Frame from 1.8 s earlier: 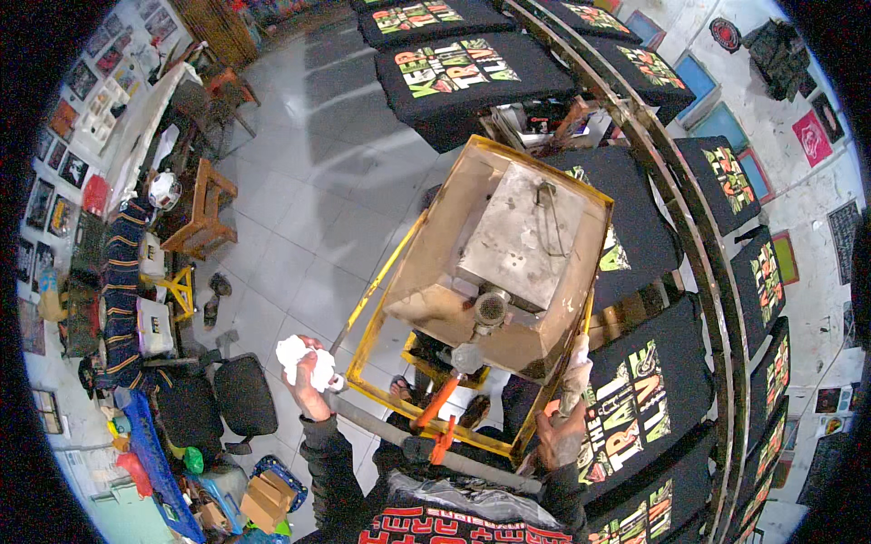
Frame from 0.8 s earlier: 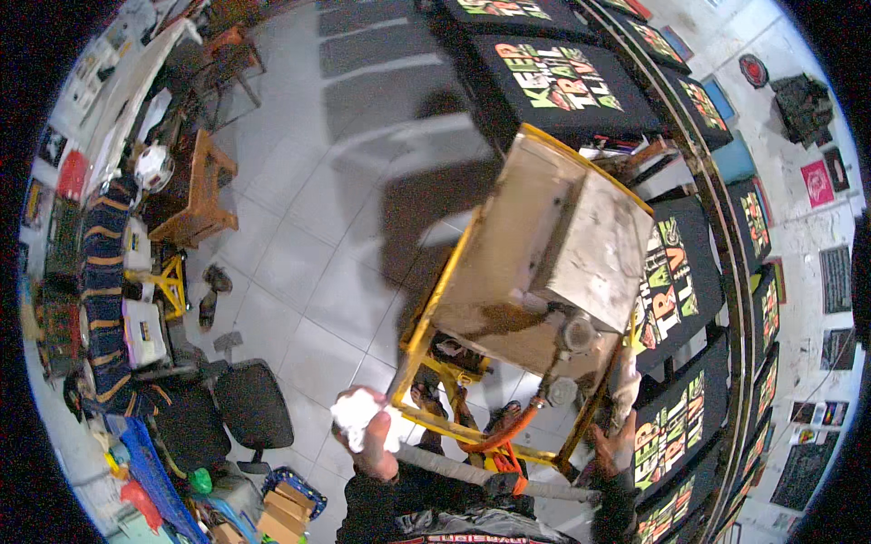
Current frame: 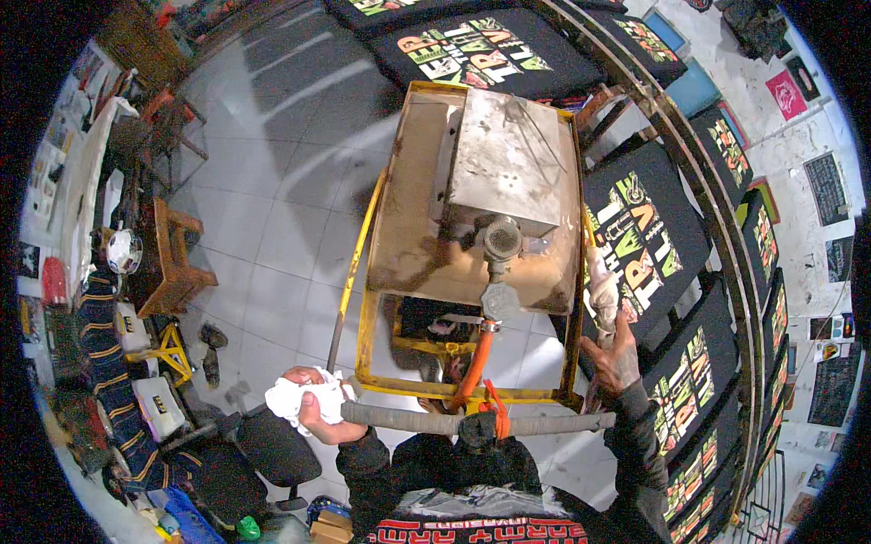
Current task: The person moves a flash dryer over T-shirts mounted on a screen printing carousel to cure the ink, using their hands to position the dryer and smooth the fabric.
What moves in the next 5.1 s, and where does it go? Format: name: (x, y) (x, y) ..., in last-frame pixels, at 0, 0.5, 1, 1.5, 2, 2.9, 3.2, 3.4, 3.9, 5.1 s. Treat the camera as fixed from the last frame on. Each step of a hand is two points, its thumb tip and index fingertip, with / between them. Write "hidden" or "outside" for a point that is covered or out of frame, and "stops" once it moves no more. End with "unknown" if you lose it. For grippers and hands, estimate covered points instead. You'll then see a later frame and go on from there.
yellow-framed flash dryer: (479, 231) (472, 219) (465, 123) (460, 77) (463, 79) (469, 74) (463, 93) (455, 88) (465, 87) (465, 85)
crumpled white cloth: (305, 401) (292, 385) (286, 230) (307, 163) (316, 179) (329, 127) (267, 163) (206, 218) (403, 78) (409, 62)
left hand: (305, 394)/(295, 374) (286, 377)/(280, 357) (285, 219)/(291, 211) (306, 154)/(305, 151) (317, 171)/(316, 167) (347, 118)/(327, 121) (268, 139)/(261, 154) (198, 204)/(197, 200) (397, 68)/(389, 64) (407, 68)/(397, 53)
right hand: (582, 341)/(605, 313) (577, 322)/(603, 298) (568, 219)/(589, 207) (560, 170)/(577, 154) (564, 176)/(579, 165) (548, 167)/(567, 170) (539, 169)/(560, 170) (532, 163)/(553, 167) (537, 161)/(560, 167) (537, 169)/(558, 165)

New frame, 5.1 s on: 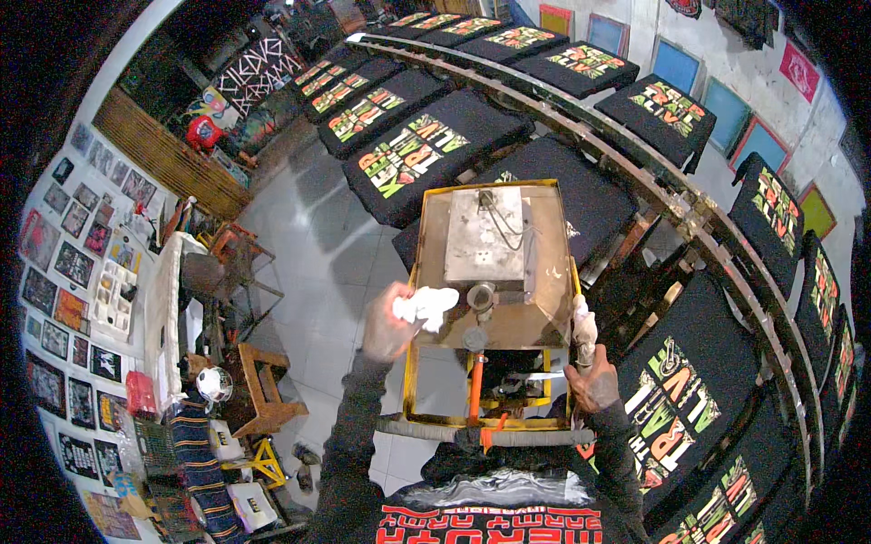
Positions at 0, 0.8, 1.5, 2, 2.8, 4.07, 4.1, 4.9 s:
yellow-framed flash dryer: (489, 296) (478, 310) (487, 297) (492, 295) (492, 293) (405, 261) (403, 256) (398, 192)
crumpled white cloth: (426, 306) (445, 417) (372, 395) (377, 394) (396, 386) (337, 358) (335, 351) (321, 253)
left hand: (425, 314)/(413, 300) (397, 440)/(434, 386) (390, 395)/(379, 387) (388, 395)/(387, 386) (410, 389)/(401, 368) (340, 351)/(339, 349) (340, 343)/(339, 342) (328, 248)/(331, 247)
right hand: (566, 369)/(589, 353) (449, 439)/(453, 393) (581, 386)/(610, 352) (577, 383)/(599, 369) (590, 379)/(609, 362) (517, 299)/(525, 276) (513, 293)/(523, 272) (468, 230)/(489, 215)

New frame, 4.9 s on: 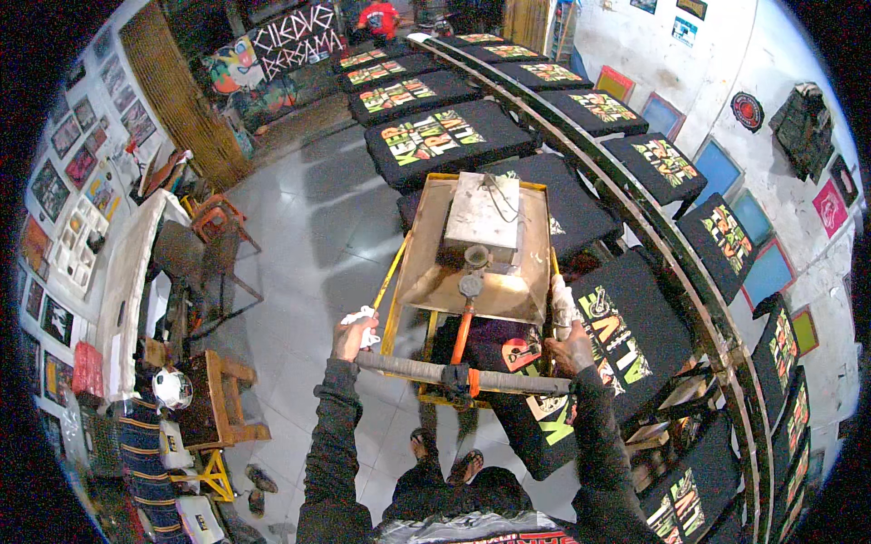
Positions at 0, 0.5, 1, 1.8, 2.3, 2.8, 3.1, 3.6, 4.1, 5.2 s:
yellow-framed flash dryer: (475, 269) (483, 270) (479, 279) (475, 276) (477, 275) (474, 277) (479, 274) (495, 265) (498, 267) (507, 268)
crumpled white cloth: (362, 324) (370, 328) (358, 336) (355, 337) (353, 336) (352, 336) (351, 335) (331, 334) (329, 332) (335, 272)
left hand: (374, 321)/(376, 317) (384, 324)/(376, 310) (375, 333)/(368, 329) (365, 331)/(357, 327) (365, 331)/(355, 327) (364, 331)/(355, 328) (362, 330)/(352, 325) (338, 333)/(332, 322) (335, 330)/(328, 319) (342, 261)/(333, 256)
right hand: (545, 340)/(569, 327) (558, 346)/(578, 334) (555, 352)/(572, 336) (552, 343)/(569, 334) (550, 343)/(569, 337) (550, 344)/(566, 338) (555, 342)/(571, 337) (589, 437)/(615, 433) (536, 438)/(574, 424) (545, 431)/(551, 426)

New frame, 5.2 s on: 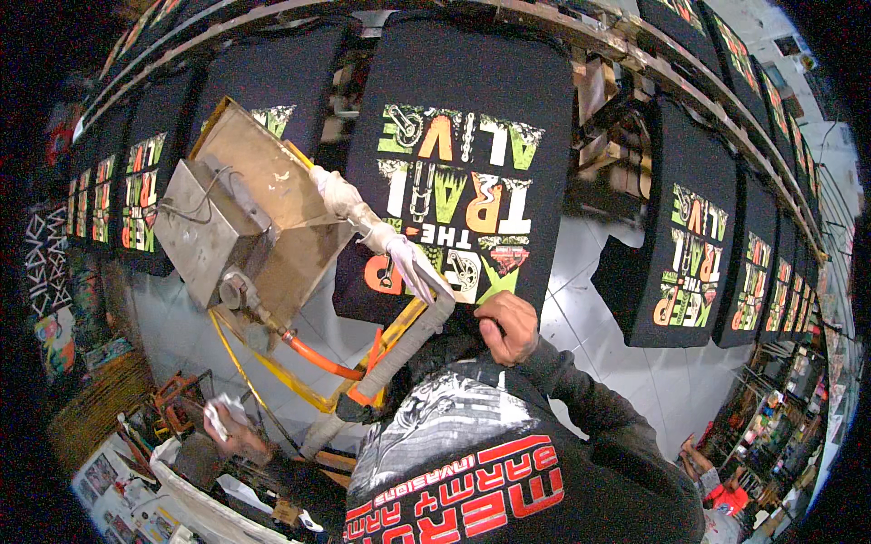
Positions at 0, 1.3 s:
crumpled white cloth: (226, 415) (212, 319)
left hand: (216, 408)/(212, 407) (226, 313)/(205, 310)
right hand: (481, 326)/(481, 314) (391, 358)/(382, 328)

